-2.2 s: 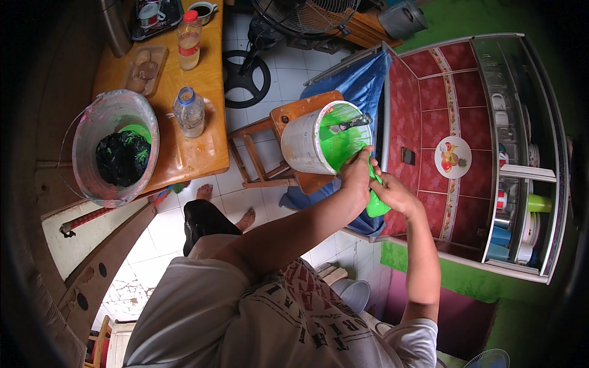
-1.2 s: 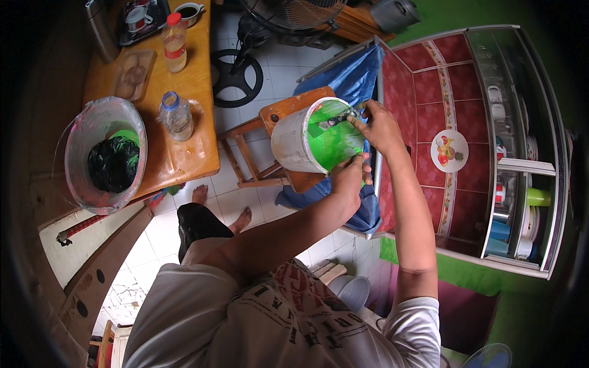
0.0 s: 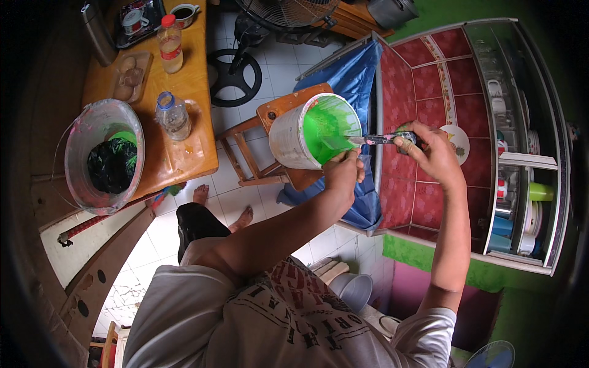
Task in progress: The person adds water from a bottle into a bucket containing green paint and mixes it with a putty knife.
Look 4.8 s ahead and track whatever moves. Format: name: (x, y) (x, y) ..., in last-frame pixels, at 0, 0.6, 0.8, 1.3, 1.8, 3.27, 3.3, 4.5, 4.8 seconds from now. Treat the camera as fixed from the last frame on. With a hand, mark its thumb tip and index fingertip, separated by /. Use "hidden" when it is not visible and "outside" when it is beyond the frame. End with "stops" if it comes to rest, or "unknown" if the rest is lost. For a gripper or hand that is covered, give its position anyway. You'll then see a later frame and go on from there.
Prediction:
putty knife with dark handle: (373, 140) (381, 126) (377, 132) (375, 136) (377, 134) (341, 138) (341, 139) (335, 132) (334, 139)
plastic bag of green paint: hidden hidden hidden hidden hidden (208, 194) (193, 186) (113, 141) (112, 140)
left hand: (355, 148)/(361, 151) (355, 147)/(362, 149) (355, 146)/(362, 149) (356, 146)/(363, 151) (357, 146)/(363, 151) (237, 189)/(255, 176) (210, 184)/(229, 168) (92, 135)/(99, 134) (86, 149)/(89, 144)
right hand: (399, 142)/(403, 134) (410, 124)/(410, 130) (409, 127)/(406, 136) (411, 130)/(408, 139) (414, 129)/(410, 138) (359, 133)/(364, 134) (358, 133)/(363, 134) (335, 131)/(344, 128) (334, 138)/(341, 135)

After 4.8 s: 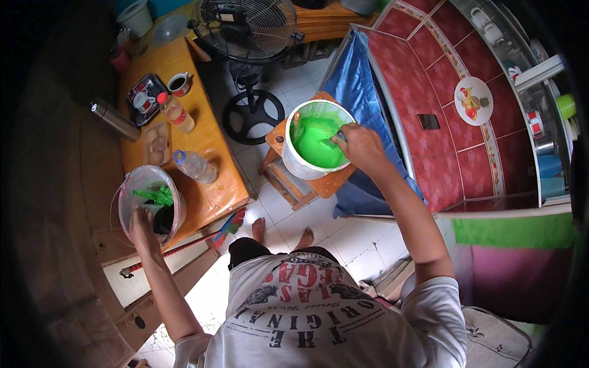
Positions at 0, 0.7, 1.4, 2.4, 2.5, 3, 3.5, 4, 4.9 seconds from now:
putty knife with dark handle: (337, 139) (324, 150) (332, 166) (338, 178) (345, 172) (337, 176) (340, 170) (341, 168) (349, 160)
white bucket of green paint: (319, 139) (320, 140) (327, 151) (335, 163) (335, 162) (332, 160) (330, 158) (333, 157) (335, 160)
left hand: (135, 207)/(137, 204) (307, 127)/(287, 116) (305, 130)/(297, 126) (313, 142)/(309, 135) stops
right hand: (333, 139)/(342, 133) (323, 151)/(331, 149) (332, 167)/(341, 166) (336, 179)/(345, 178) (345, 174)/(352, 173) (336, 177)/(343, 178) (339, 174)/(347, 174) (340, 170)/(347, 174) (348, 165)/(354, 164)

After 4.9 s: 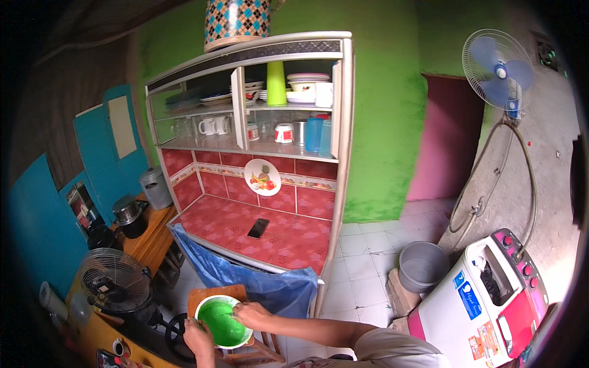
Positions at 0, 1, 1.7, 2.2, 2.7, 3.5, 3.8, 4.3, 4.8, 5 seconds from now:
putty knife with dark handle: (232, 314) (229, 334) (229, 314) (234, 328) (230, 333) (231, 315) (243, 325) (235, 324) (239, 326) (236, 330)
right hand: (233, 317)/(238, 312) (229, 336)/(229, 329) (233, 317)/(237, 313) (236, 332)/(241, 329) (230, 336)/(232, 331) (238, 320)/(239, 315) (243, 327)/(248, 323) (236, 324)/(240, 319) (242, 329)/(246, 324) (240, 332)/(243, 326)

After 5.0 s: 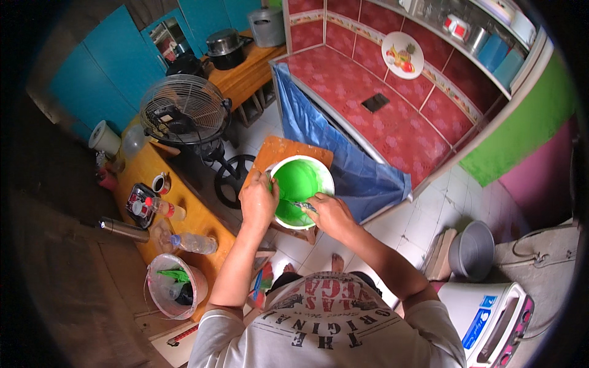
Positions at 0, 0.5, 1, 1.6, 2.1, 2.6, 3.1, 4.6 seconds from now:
putty knife with dark handle: (302, 205) (302, 195) (307, 209) (314, 185) (316, 199) (301, 210) (318, 196) (297, 207)
right hand: (306, 209)/(312, 204) (306, 205)/(308, 196) (309, 211)/(313, 204) (315, 188)/(322, 183) (313, 201)/(322, 199) (301, 211)/(305, 205) (318, 196)/(326, 191) (300, 210)/(306, 205)

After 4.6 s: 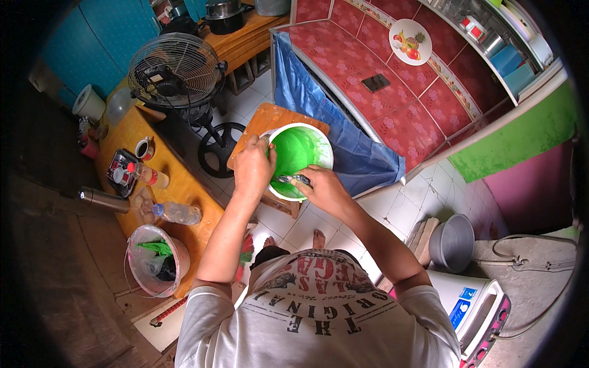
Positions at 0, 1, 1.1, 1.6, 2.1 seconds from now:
putty knife with dark handle: (293, 178) (311, 149) (314, 154) (294, 181) (304, 150)
right hand: (296, 182)/(301, 177) (314, 156)/(323, 155) (314, 159)/(323, 159) (293, 185)/(299, 179) (308, 159)/(307, 151)

